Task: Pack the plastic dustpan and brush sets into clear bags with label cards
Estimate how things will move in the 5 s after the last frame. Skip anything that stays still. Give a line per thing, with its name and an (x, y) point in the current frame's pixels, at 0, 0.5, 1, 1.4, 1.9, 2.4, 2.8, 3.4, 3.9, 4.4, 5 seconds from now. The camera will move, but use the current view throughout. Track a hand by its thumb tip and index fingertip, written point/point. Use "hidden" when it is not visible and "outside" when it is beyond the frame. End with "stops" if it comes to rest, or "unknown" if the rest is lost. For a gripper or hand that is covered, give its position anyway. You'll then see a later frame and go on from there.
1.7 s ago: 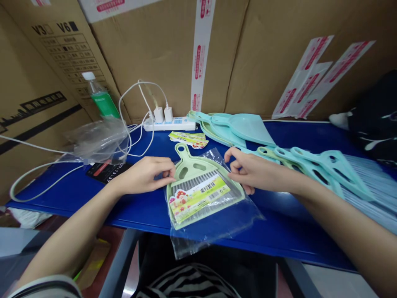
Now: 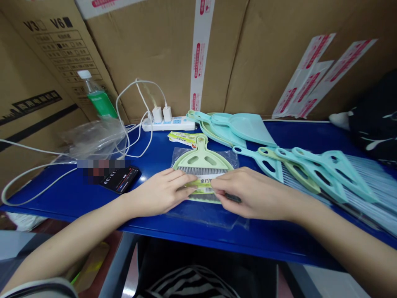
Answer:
left hand: (188, 195)/(194, 190) (183, 191)/(197, 193) (178, 195)/(182, 202) (166, 223)/(183, 209) (154, 207)/(178, 216) (171, 187)/(172, 194) (173, 185)/(173, 191) (181, 183)/(174, 190) (181, 184)/(171, 191) (180, 183)/(171, 190) (183, 184)/(193, 186)
right hand: (221, 196)/(228, 205) (227, 202)/(235, 208) (222, 194)/(234, 197) (229, 202)/(232, 205) (225, 203)/(212, 203) (225, 202)/(214, 207) (221, 199)/(221, 203) (221, 190)/(224, 190) (222, 189)/(243, 198) (226, 186)/(227, 187) (231, 187)/(201, 189)

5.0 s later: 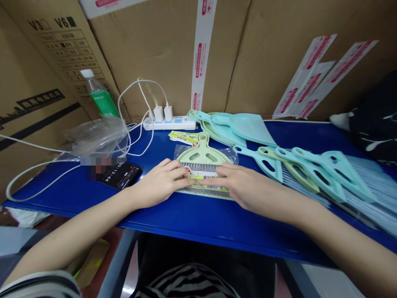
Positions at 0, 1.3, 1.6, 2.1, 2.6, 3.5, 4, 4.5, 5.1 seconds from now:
left hand: (183, 182)/(193, 184) (173, 177)/(174, 182) (176, 174)/(171, 180) (174, 177)/(176, 178) (180, 186)/(193, 182) (181, 183)/(174, 185) (178, 185)/(195, 183) (162, 175)/(172, 183) (171, 175)/(171, 181)
right hand: (231, 185)/(201, 187) (238, 177)/(238, 190) (233, 179)/(238, 186) (231, 178)/(222, 181) (220, 186)/(201, 188) (231, 188)/(228, 193) (221, 191)/(200, 187) (245, 178)/(230, 190) (230, 177)/(230, 187)

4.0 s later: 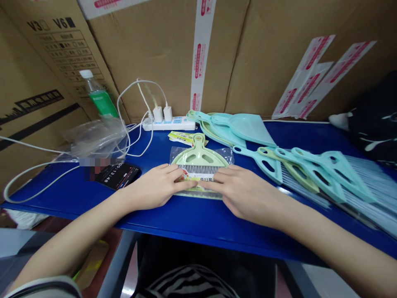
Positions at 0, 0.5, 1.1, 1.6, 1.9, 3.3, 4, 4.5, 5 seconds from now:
green dustpan and brush set in clear bag: (200, 170) (201, 172) (201, 171) (200, 170) (199, 164) hidden hidden (272, 126) (280, 127)
left hand: (177, 185)/(195, 183) (162, 176)/(172, 184) (170, 176)/(171, 182) (172, 170)/(168, 176) (177, 177)/(172, 186) (184, 192)/(182, 197) (184, 193)/(181, 198) (186, 191)/(182, 197) (209, 186)/(197, 186)
right hand: (221, 191)/(199, 188) (245, 179)/(230, 190) (229, 178)/(230, 188) (218, 167)/(216, 147) (220, 155)/(219, 135) unknown

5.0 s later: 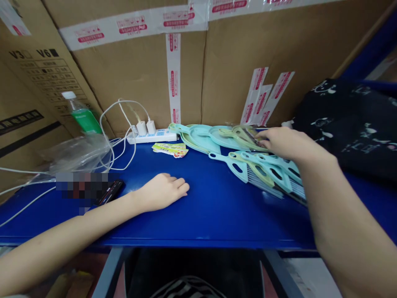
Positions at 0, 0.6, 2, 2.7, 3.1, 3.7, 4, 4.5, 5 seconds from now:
light blue dustpan: (220, 137) (227, 138) (187, 154) (189, 189) (192, 193) (202, 212) (203, 213) (201, 208) (199, 207)
light blue hand brush: (278, 172) (278, 172) hidden (261, 166) (244, 175) (215, 194) (211, 200) (207, 201) (206, 200)
left hand: (188, 192)/(178, 194) (215, 146)/(220, 143) (175, 167)/(179, 171) (180, 211)/(182, 211) (158, 172)/(156, 179) (168, 176)/(171, 183) (173, 178)/(174, 186) (170, 180)/(177, 185) (176, 185)/(177, 186)
right hand: (260, 139)/(252, 141) (260, 165)/(263, 159) (224, 156)/(223, 156) (228, 160)/(228, 159) (206, 166)/(202, 160) (177, 194)/(177, 185) (176, 188)/(174, 188) (182, 193)/(173, 182) (182, 196)/(171, 179)

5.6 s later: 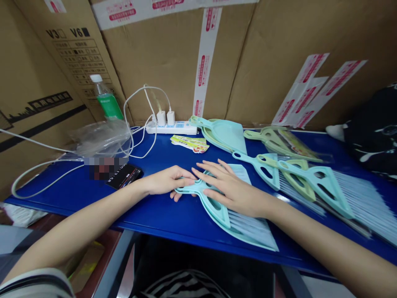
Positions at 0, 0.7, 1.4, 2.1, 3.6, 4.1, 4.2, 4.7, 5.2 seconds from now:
light blue dustpan: (230, 209) (228, 209) (211, 203) (211, 203) (212, 203) stops
light blue hand brush: (228, 201) (226, 201) (209, 196) stops
yellow-green label card: hidden hidden (190, 143) (191, 143) hidden (228, 201) (228, 201) (227, 201) (229, 204)
left hand: (198, 183)/(195, 193) (196, 185)/(193, 193) (181, 183)/(172, 190) (180, 182)/(172, 189) (185, 182)/(174, 188) stops
right hand: (202, 193)/(188, 172) (203, 190)/(191, 171) (223, 158)/(211, 157) (203, 147)/(205, 151) unknown

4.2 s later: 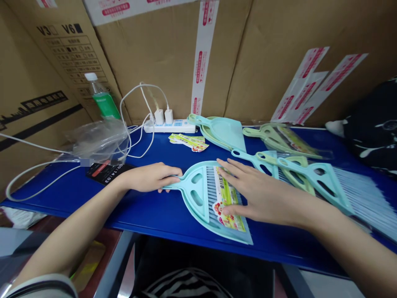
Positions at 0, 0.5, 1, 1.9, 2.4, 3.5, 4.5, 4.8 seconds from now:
light blue dustpan: (211, 203) (211, 203) (213, 205) (218, 203) (217, 203) (222, 201) (227, 194) (229, 194)
light blue hand brush: (208, 195) (208, 196) (209, 197) (214, 196) (213, 196) (218, 194) (224, 187) (225, 188)
yellow-green label card: (228, 199) (226, 200) (228, 203) (233, 201) (233, 201) (240, 202) (243, 194) (244, 195)
clear plastic bag: hidden hidden hidden (92, 140) (90, 140) (138, 158) (150, 187) (158, 183)
left hand: (183, 182)/(173, 188) (183, 182)/(173, 189) (183, 182)/(173, 190) (114, 140)/(114, 136) (110, 139)/(116, 135) (146, 183)/(158, 192) (166, 188)/(165, 197) (170, 180)/(171, 187)
right hand: (221, 210)/(212, 172) (223, 171)/(214, 159) (224, 161)/(216, 168) (226, 160)/(221, 167) (227, 160)/(221, 167) (223, 159)/(223, 168) (233, 152)/(231, 162) (233, 153)/(232, 163)

